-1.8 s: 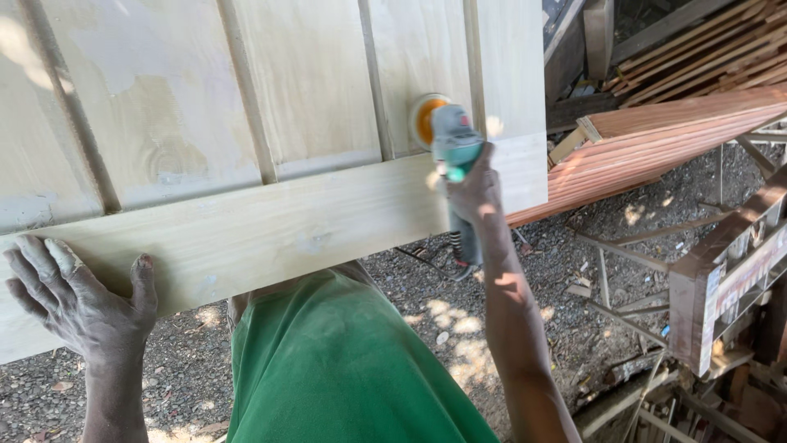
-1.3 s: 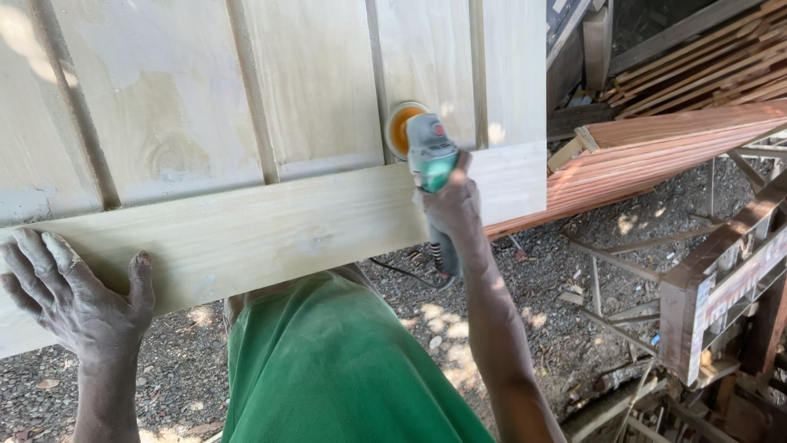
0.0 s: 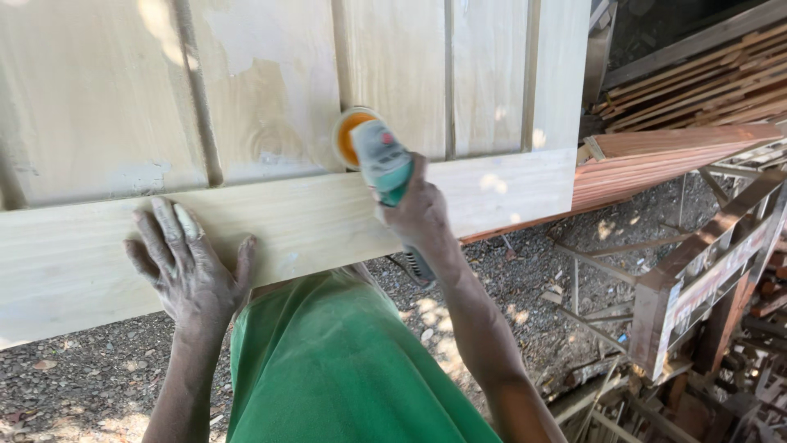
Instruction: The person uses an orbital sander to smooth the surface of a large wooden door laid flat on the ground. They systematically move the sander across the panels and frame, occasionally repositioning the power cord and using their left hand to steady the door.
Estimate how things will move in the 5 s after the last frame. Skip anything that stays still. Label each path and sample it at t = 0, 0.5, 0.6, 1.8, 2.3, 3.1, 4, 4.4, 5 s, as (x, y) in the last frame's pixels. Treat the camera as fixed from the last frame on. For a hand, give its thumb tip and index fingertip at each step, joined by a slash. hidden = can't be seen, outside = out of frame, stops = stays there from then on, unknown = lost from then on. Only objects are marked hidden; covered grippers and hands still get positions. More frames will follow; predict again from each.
teal and gray corded sander with orange disc: (389, 176) (408, 149) (403, 133) (453, 136) outside (388, 173) (319, 183) (258, 187) (268, 30)
left hand: (250, 243)/(170, 207) (257, 252)/(203, 205) (258, 250)/(205, 204) (266, 234)/(182, 201) (290, 228)/(221, 202) (138, 237)/(33, 227) (35, 240)/outside (23, 242)/outside (22, 222)/outside
right hand: (379, 199)/(407, 159) (396, 174)/(428, 125) (394, 156)/(425, 107) (447, 155)/(465, 105) (455, 8)/outside (382, 197)/(394, 140) (313, 204)/(328, 150) (254, 214)/(271, 155) (258, 55)/outside

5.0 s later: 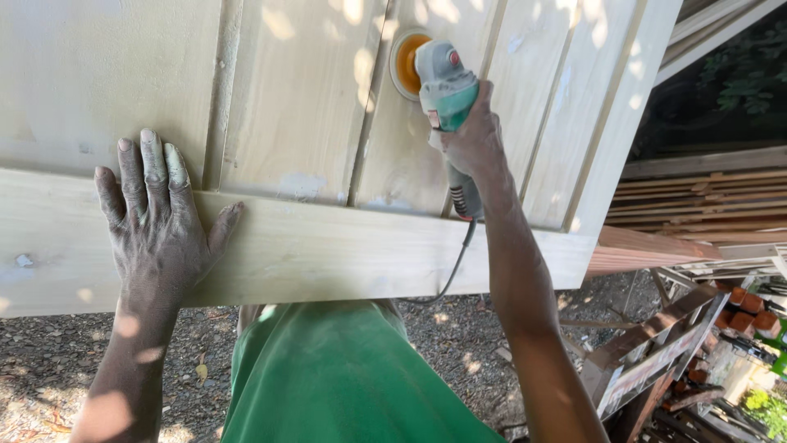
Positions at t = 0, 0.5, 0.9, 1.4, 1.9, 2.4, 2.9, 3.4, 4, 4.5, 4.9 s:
teal and gray corded sander with orange disc: (450, 103) (464, 94) (443, 164) outside (512, 5) (459, 195) (459, 222) (398, 212) (395, 210) (316, 199) (336, 203)
left hand: (243, 207)/(166, 147) (250, 193)/(180, 129) (247, 193)/(185, 130) (238, 176)/(181, 120) (237, 145)/(160, 84) (242, 147)/(156, 88) (230, 148)/(158, 86) (229, 151)/(156, 88) (209, 140)/(151, 84) (149, 151)/(134, 90) (21, 140)/outside
right hand: (433, 118)/(471, 81) (446, 103)/(485, 71) (430, 173)/(466, 134) outside (493, 22)/outside (449, 213)/(475, 166) (447, 239)/(474, 196) (399, 242)/(414, 185) (391, 238)/(410, 181) (316, 235)/(332, 166) (333, 238)/(356, 172)

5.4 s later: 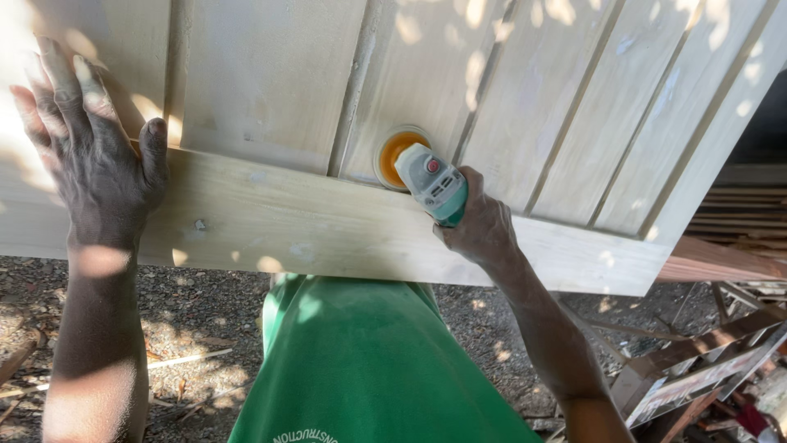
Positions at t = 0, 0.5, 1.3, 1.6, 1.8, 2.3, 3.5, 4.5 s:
teal and gray corded sander with orange disc: (441, 197) (427, 195) (404, 197) (429, 181) (425, 113) outside (456, 193) (468, 205)
left hand: (156, 125)/(77, 67) (162, 122)/(76, 63) (182, 141)/(112, 72) (242, 149)/(186, 73) (242, 144)/(194, 76) (238, 127)/(185, 57) (355, 148)/(357, 81) (322, 73)/outside
right hand: (436, 223)/(460, 169) (422, 220)/(446, 165) (404, 230)/(427, 171) (422, 211)/(454, 156) (414, 144)/(449, 82) outside (444, 218)/(480, 172) (458, 233)/(487, 182)

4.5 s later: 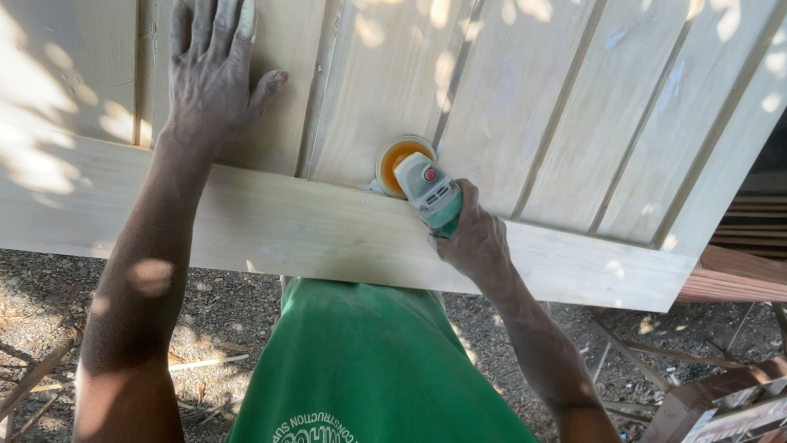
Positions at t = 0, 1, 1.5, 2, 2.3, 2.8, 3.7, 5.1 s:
teal and gray corded sander with orange disc: (439, 207) outside (379, 124) (310, 182) (245, 168) (226, 160) (223, 33) (249, 12)
left hand: (283, 76)/(243, 1) outside (301, 156)/(278, 117) (308, 214)/(331, 201) (248, 193)/(275, 194) (227, 192)/(249, 197) (225, 56)/(258, 74) (257, 32)/(275, 21)
right hand: (429, 236)/(456, 182) outside (363, 148)/(395, 92) (289, 210)/(329, 157) (230, 201)/(262, 141) (217, 194)/(249, 135) (207, 67)/(244, 6) (250, 51)/outside

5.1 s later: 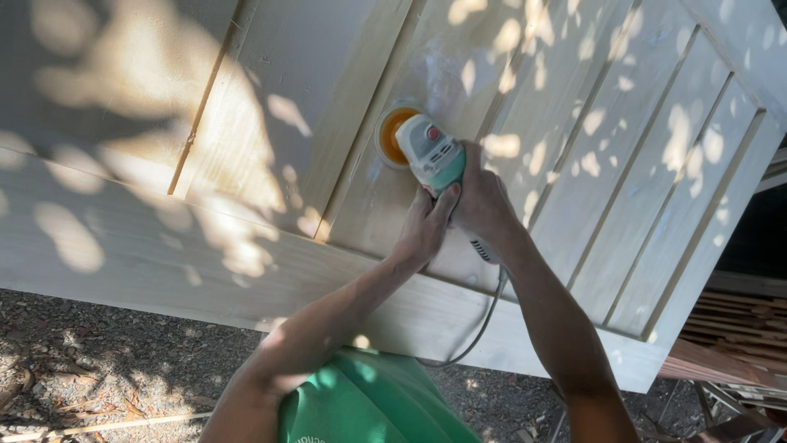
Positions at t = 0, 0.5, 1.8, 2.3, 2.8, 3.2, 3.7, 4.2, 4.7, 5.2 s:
teal and gray corded sander with orange disc: (439, 167) (432, 147) (397, 244) (481, 129) (535, 49) (476, 159) (538, 52) outside (512, 31) (485, 76)
left hand: (454, 188)/(445, 169) (446, 165)/(438, 151) (414, 263)/(403, 238) (495, 146)/(493, 144) (533, 72)/(523, 78) (490, 178)/(485, 174) (547, 60)/(535, 65) (466, 160)/(469, 110) (379, 240)/(376, 195) (386, 296)/(385, 267)
right hand: (434, 192)/(461, 142) (429, 177)/(458, 126) (403, 266)/(418, 214) (473, 152)/(502, 110) (510, 94)/(562, 40) (468, 183)/(502, 139) (509, 104)/(564, 40) outside (502, 62)/(537, 10) (469, 124)/(495, 79)

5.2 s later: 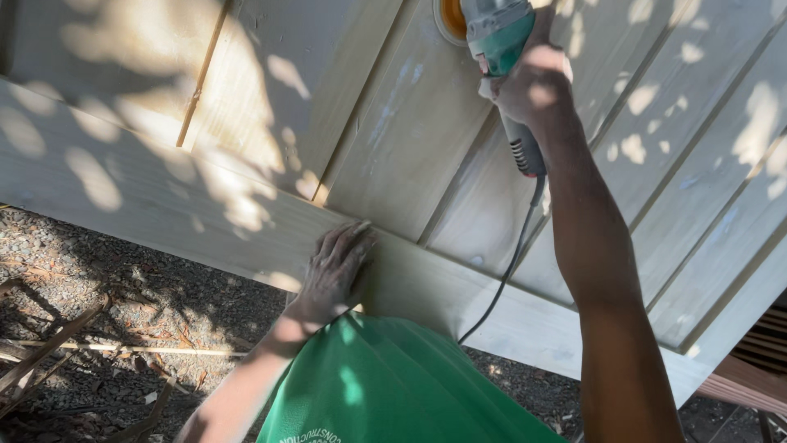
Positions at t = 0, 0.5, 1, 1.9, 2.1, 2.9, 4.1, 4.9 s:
teal and gray corded sander with orange disc: (503, 39) (408, 236) (333, 211) (283, 170) (298, 111) (311, 8) (325, 14) outside
left hand: (369, 266)/(371, 236) (418, 260)/(424, 257) (336, 236)/(348, 243) (280, 197)/(300, 196) (301, 138)/(324, 135) (324, 42)/(342, 45) (332, 50)/(352, 49) outside
right hand: (482, 94)/(515, 43) (407, 263)/(434, 218) (326, 239)/(355, 191) (272, 194)/(305, 148) (304, 137)/(328, 87) (305, 32)/outside (309, 33)/outside outside

